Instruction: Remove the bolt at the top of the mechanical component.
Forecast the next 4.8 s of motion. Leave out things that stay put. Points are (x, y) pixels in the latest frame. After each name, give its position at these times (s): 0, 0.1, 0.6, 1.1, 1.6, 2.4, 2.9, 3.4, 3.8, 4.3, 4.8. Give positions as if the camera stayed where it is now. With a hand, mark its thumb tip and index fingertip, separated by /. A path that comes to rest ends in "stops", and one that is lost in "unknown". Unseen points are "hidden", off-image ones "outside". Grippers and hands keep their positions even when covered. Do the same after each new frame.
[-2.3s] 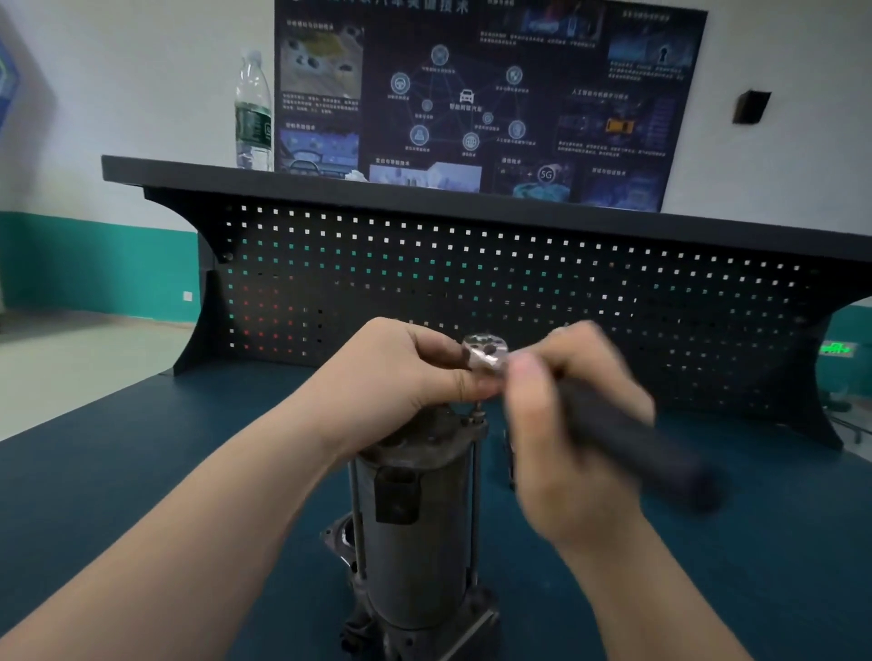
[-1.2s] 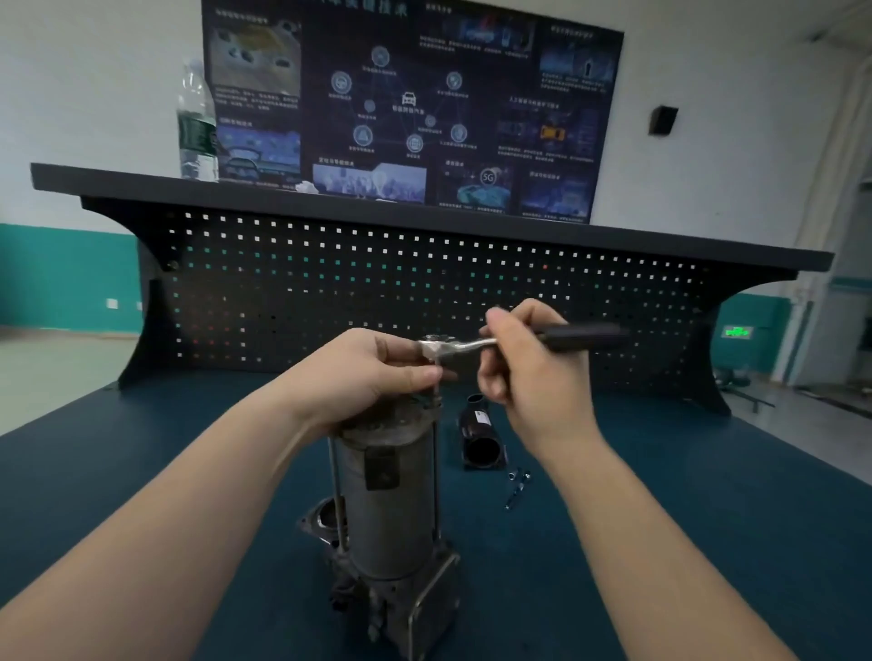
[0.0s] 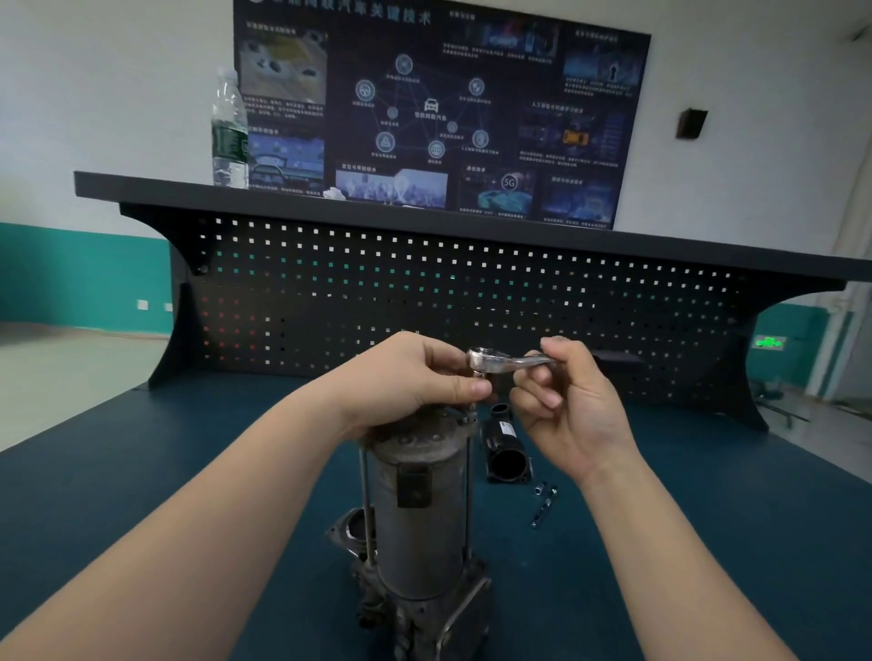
ratchet wrench with black handle: (556, 360) (553, 359) (577, 376) (552, 357) (554, 352) (558, 344) (514, 322) (538, 423) (557, 361) (550, 399) (486, 422)
left hand: (495, 391)/(505, 385) (491, 390)/(499, 400) (490, 383)/(501, 396) (484, 384)/(503, 384) (486, 386)/(497, 395) (493, 382)/(506, 381) (492, 393)/(499, 389) (498, 389)/(509, 389) (493, 390)/(501, 388) (499, 401)/(498, 389) (471, 399)/(483, 402)
right hand: (536, 341)/(553, 362) (536, 340)/(559, 359) (549, 343)/(583, 383) (536, 335)/(570, 364) (534, 331)/(567, 353) (535, 325)/(570, 345) (493, 294)/(508, 316) (519, 364)/(532, 412) (518, 319)/(547, 359) (515, 333)/(534, 390) (468, 364)/(485, 401)

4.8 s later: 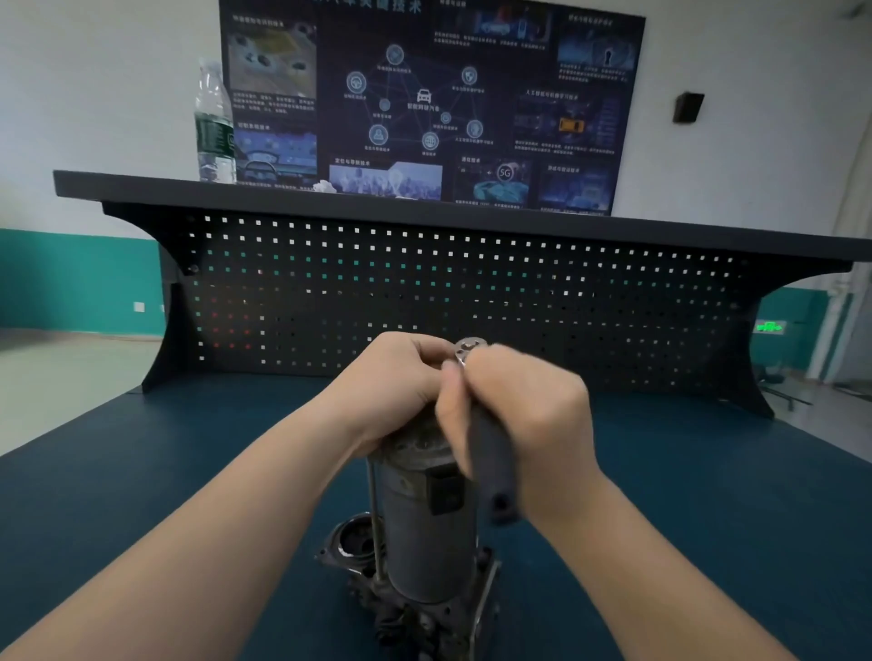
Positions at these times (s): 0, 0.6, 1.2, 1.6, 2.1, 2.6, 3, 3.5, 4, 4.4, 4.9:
ratchet wrench with black handle: (485, 423) (572, 340) (541, 404) (558, 395) (516, 406) (570, 358) (558, 383) (512, 399) (586, 356) (552, 327) (579, 332)
left hand: (469, 397)/(481, 400) (492, 378)/(502, 377) (487, 389)/(491, 383) (492, 388)/(498, 381) (493, 382)/(491, 376) (499, 388)/(497, 379) (499, 391)/(502, 380) (489, 393)/(499, 395) (503, 372)/(504, 375) (503, 381)/(509, 376) (486, 369)/(503, 374)
right hand: (464, 361)/(483, 400) (539, 303)/(560, 344) (499, 344)/(518, 394) (517, 337)/(527, 391) (482, 346)/(505, 396) (499, 323)/(528, 370) (498, 335)/(522, 379) (475, 339)/(503, 387) (554, 322)/(576, 358) (529, 295)/(551, 321) (536, 301)/(568, 338)

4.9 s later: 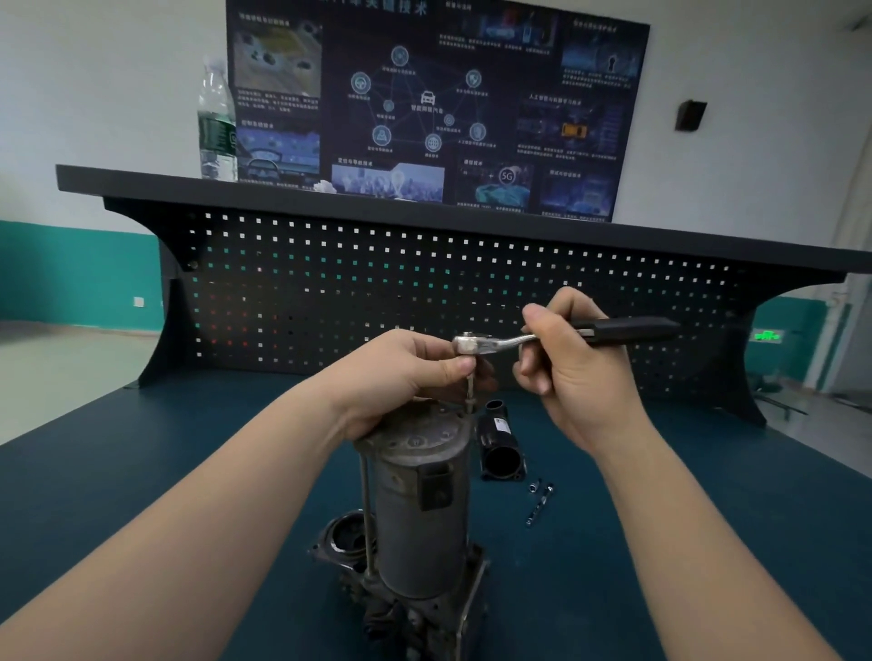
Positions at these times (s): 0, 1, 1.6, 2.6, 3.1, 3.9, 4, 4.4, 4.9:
ratchet wrench with black handle: (565, 335) (563, 326) (564, 338) (575, 331) (561, 342) (528, 335) (537, 340) (568, 346) (565, 346)
left hand: (476, 370)/(492, 375) (483, 379)/(496, 379) (482, 375)/(491, 374) (481, 367)/(496, 364) (478, 368)/(490, 363) (480, 367)/(499, 356) (483, 365)/(500, 360) (484, 375)/(501, 373) (486, 368)/(506, 369)
right hand: (525, 304)/(555, 341) (519, 291)/(541, 335) (527, 295)/(533, 336) (534, 293)/(536, 336) (532, 309)/(534, 338) (514, 311)/(531, 327) (527, 309)/(535, 330) (527, 311)/(537, 347) (540, 322)/(550, 348)

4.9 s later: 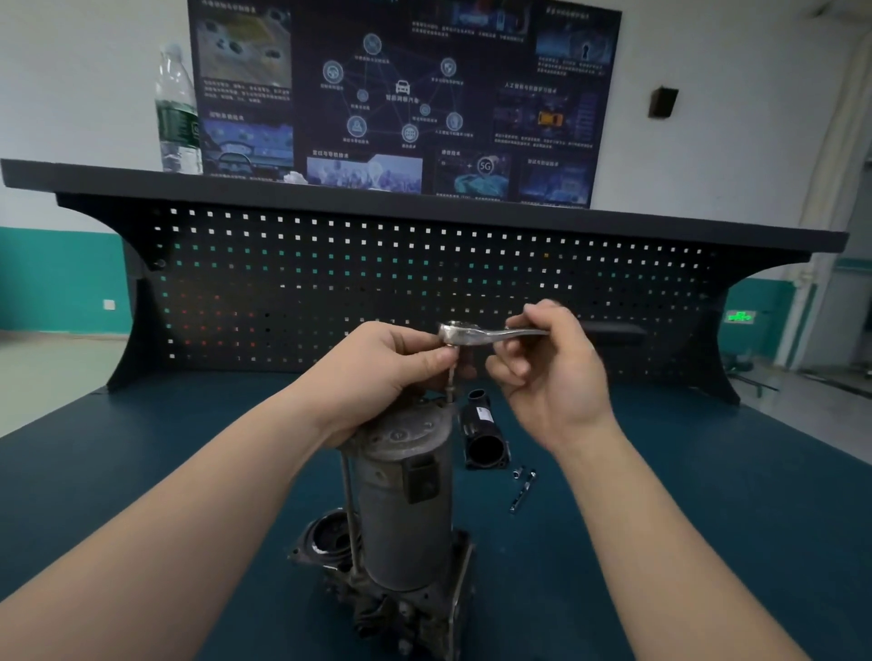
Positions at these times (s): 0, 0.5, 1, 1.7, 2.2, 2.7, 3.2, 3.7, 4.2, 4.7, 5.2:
ratchet wrench with black handle: (540, 333) (534, 332) (549, 342) (549, 320) (635, 277) (497, 375) (508, 271) (506, 171) (573, 374) (547, 475) (497, 479)
long thin metal bolt: (452, 467) (451, 468) (453, 467) (453, 464) (453, 462) (450, 461) (458, 351) (443, 290) (541, 407) hidden hidden
left hand: (461, 357)/(481, 358) (459, 357)/(476, 363) (464, 365)/(474, 373) (460, 362)/(477, 360) (440, 321)/(460, 337) (415, 303)/(443, 325) (420, 324)/(438, 369) (407, 332)/(432, 375) (407, 339)/(430, 377) stops
right hand: (515, 309)/(524, 334) (513, 307)/(523, 329) (506, 308)/(514, 344) (500, 291)/(511, 332) (608, 212)/(568, 284) (429, 386)/(447, 400) (453, 262)/(471, 295) (437, 166)/(448, 199) (550, 396)/(562, 397) (549, 489)/(555, 485) (398, 497)/(430, 409)

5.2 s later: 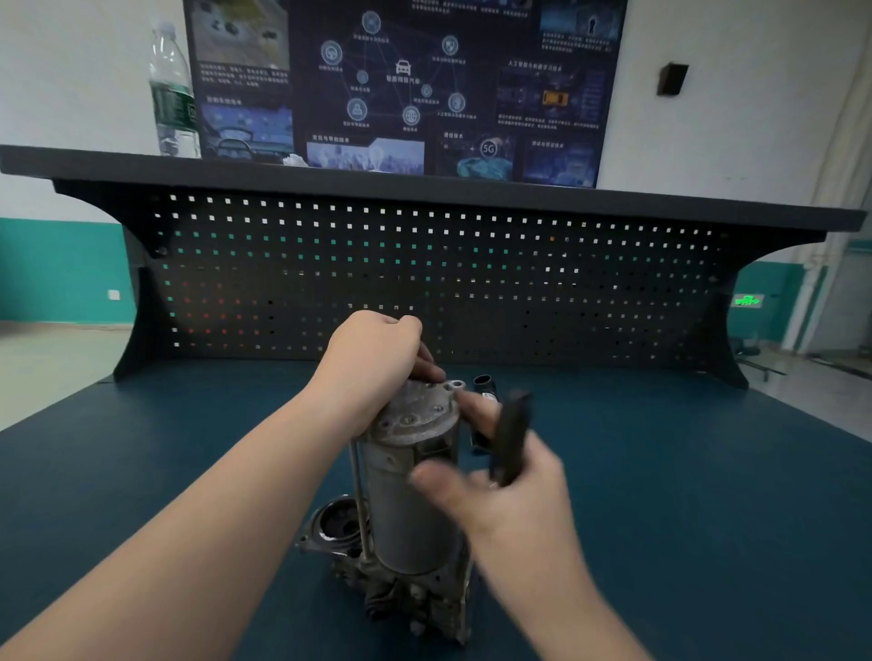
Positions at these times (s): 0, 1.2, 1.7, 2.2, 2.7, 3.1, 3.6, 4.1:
ratchet wrench with black handle: (507, 463) (493, 452) (548, 313) (527, 333) (520, 343) (505, 333) (464, 323) (487, 326)
grey cylindrical motor assembly: (409, 512) (388, 522) (369, 521) (372, 503) (372, 495) stops
left hand: (409, 325)/(434, 364) (488, 423)/(492, 399) (472, 426)/(434, 424) (462, 405)/(440, 382) (459, 394)/(444, 374) (464, 398)/(450, 374) (472, 381)/(449, 381) (470, 369)/(463, 374)
right hand: (406, 483)/(437, 393) (444, 410)/(445, 421) (592, 239)/(531, 309) (506, 299)/(507, 326) (499, 311)/(495, 324) (486, 299)/(488, 325) (444, 296)/(454, 316) (458, 303)/(470, 326)

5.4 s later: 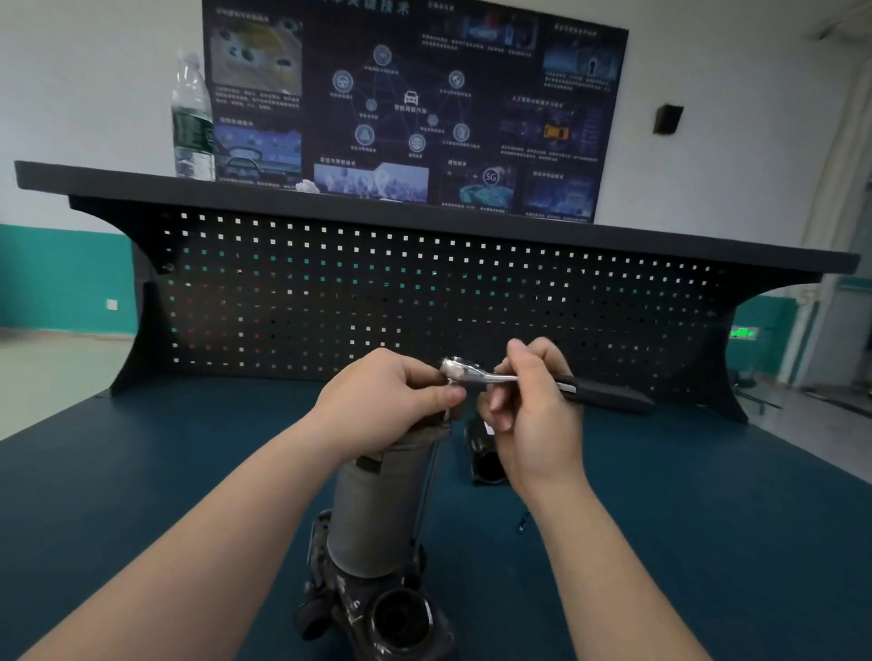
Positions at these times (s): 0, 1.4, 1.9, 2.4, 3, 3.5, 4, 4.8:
ratchet wrench with black handle: (545, 384) (507, 367) (537, 384) (530, 381) (540, 381) (544, 389) (523, 388) (512, 430)
left hand: (466, 387)/(465, 405) (464, 413)/(466, 415) (466, 407)/(473, 406) (468, 405)/(472, 405) (466, 399)/(462, 407) (460, 397)/(463, 403) (472, 404)/(468, 408) (464, 400)/(472, 400)
right hand: (506, 344)/(517, 389) (487, 347)/(526, 363) (507, 357)/(543, 390) (505, 357)/(535, 383) (502, 352)/(531, 387) (506, 348)/(521, 393) (505, 361)/(533, 387) (479, 374)/(494, 424)

